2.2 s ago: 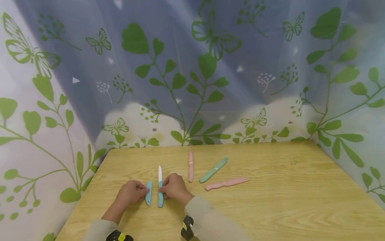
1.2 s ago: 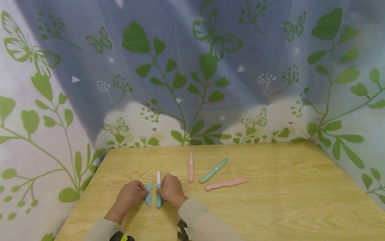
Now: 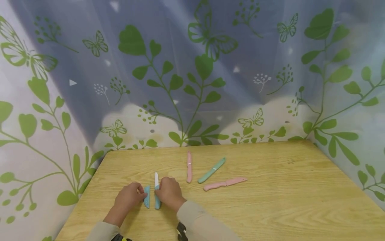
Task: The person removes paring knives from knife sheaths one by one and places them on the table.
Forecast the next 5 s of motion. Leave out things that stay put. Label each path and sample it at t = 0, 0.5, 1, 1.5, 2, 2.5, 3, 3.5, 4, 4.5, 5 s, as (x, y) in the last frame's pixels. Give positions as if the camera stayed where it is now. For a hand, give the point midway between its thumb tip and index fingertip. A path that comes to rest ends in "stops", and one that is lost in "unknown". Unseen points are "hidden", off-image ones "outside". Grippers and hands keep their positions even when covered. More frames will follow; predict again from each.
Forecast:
blue-handled paring knife: (157, 191) (152, 184) stops
pink-handled paring knife: (189, 169) (189, 169) (189, 169) (189, 167) (188, 165) (188, 166) (186, 168) (185, 167) (188, 173) (191, 178) (196, 183)
pink knife sheath: (189, 158) (189, 158) (189, 158) (189, 158) (189, 158) (188, 158) (182, 160) (176, 159) (178, 166) (180, 175) (183, 182)
left hand: (147, 191) (152, 183) (164, 173) (174, 163) (179, 162) (182, 164) (180, 165) (173, 159) (172, 158) (174, 168) (177, 177)
right hand: (162, 188) (171, 180) (181, 171) (187, 167) (188, 169) (190, 170) (188, 171) (190, 170) (195, 174) (200, 181) (204, 184)

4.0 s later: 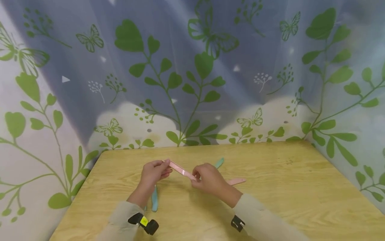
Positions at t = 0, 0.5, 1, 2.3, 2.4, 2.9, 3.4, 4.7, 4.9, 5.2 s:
pink-handled paring knife: (188, 175) (191, 181) (197, 186) (201, 200) (202, 200) (201, 200) (200, 200) (201, 202) stops
pink knife sheath: (176, 167) (178, 176) (182, 184) (186, 203) (185, 203) (187, 202) (188, 203) (186, 204) stops
left hand: (170, 159) (172, 169) (175, 178) (181, 198) (183, 198) (187, 197) (185, 200) (184, 201) (184, 202) (182, 204)
right hand: (193, 175) (199, 182) (203, 185) (210, 197) (210, 197) (209, 197) (206, 198) (207, 200) stops

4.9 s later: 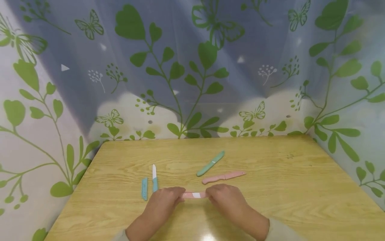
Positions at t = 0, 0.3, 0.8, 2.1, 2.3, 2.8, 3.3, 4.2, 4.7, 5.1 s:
pink-handled paring knife: (203, 195) (204, 195) (205, 197) (210, 196) (210, 196) (211, 195) (211, 192) (204, 190) (189, 182) (183, 177)
pink knife sheath: (187, 195) (185, 196) (182, 197) (176, 197) (176, 194) (176, 196) (177, 197) (179, 197) (172, 185) (168, 181)
left hand: (185, 194) (182, 196) (180, 197) (177, 195) (176, 192) (177, 190) (179, 191) (179, 192) (170, 176) (167, 175)
right hand: (208, 193) (209, 193) (211, 195) (214, 195) (213, 195) (213, 195) (210, 193) (202, 188) (188, 180) (183, 175)

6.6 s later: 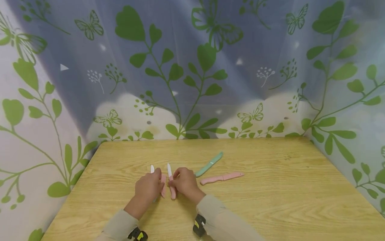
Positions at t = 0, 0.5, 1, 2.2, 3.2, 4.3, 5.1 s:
green-handled paring knife: (208, 166) (208, 166) (208, 166) (208, 166) (207, 168) (204, 171) (196, 191)
green knife sheath: (218, 157) (218, 157) (218, 157) hidden hidden (214, 167) (215, 191)
left hand: (164, 179) (164, 180) (170, 176) (193, 170) (198, 174) (189, 173) (178, 188)
right hand: (173, 178) (174, 177) (182, 174) (207, 166) (208, 166) (211, 168) (213, 189)

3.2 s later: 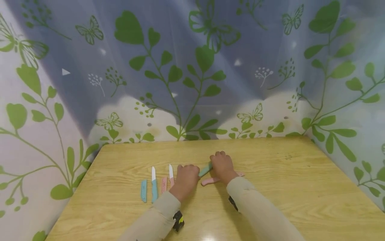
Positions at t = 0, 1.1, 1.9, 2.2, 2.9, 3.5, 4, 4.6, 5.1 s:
green-handled paring knife: (208, 168) (204, 171) (196, 191) (196, 191) (201, 193) (200, 199) (197, 202) (191, 199) (186, 186)
green knife sheath: hidden (214, 168) (215, 192) (217, 189) (210, 175) (197, 180) (195, 182) (190, 177) (181, 165)
left hand: (199, 175) (189, 173) (179, 189) (179, 189) (193, 203) (201, 202) (200, 191) (194, 184) (188, 172)
right hand: (209, 167) (211, 168) (214, 189) (216, 186) (209, 165) (194, 167) (193, 170) (196, 169) (189, 187)

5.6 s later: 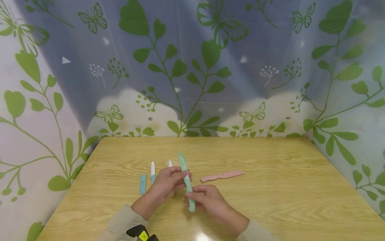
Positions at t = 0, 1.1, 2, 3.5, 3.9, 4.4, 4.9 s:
green-handled paring knife: (188, 185) (202, 182) (202, 184) (201, 187) (201, 187) (202, 188) (203, 190)
green knife sheath: (183, 163) (187, 183) (190, 186) (190, 188) (190, 188) stops
left hand: (189, 170) (183, 177) (188, 183) (189, 185) (189, 185) (189, 186) (189, 188)
right hand: (187, 191) (209, 178) (208, 179) (205, 185) (205, 184) (207, 187) (208, 188)

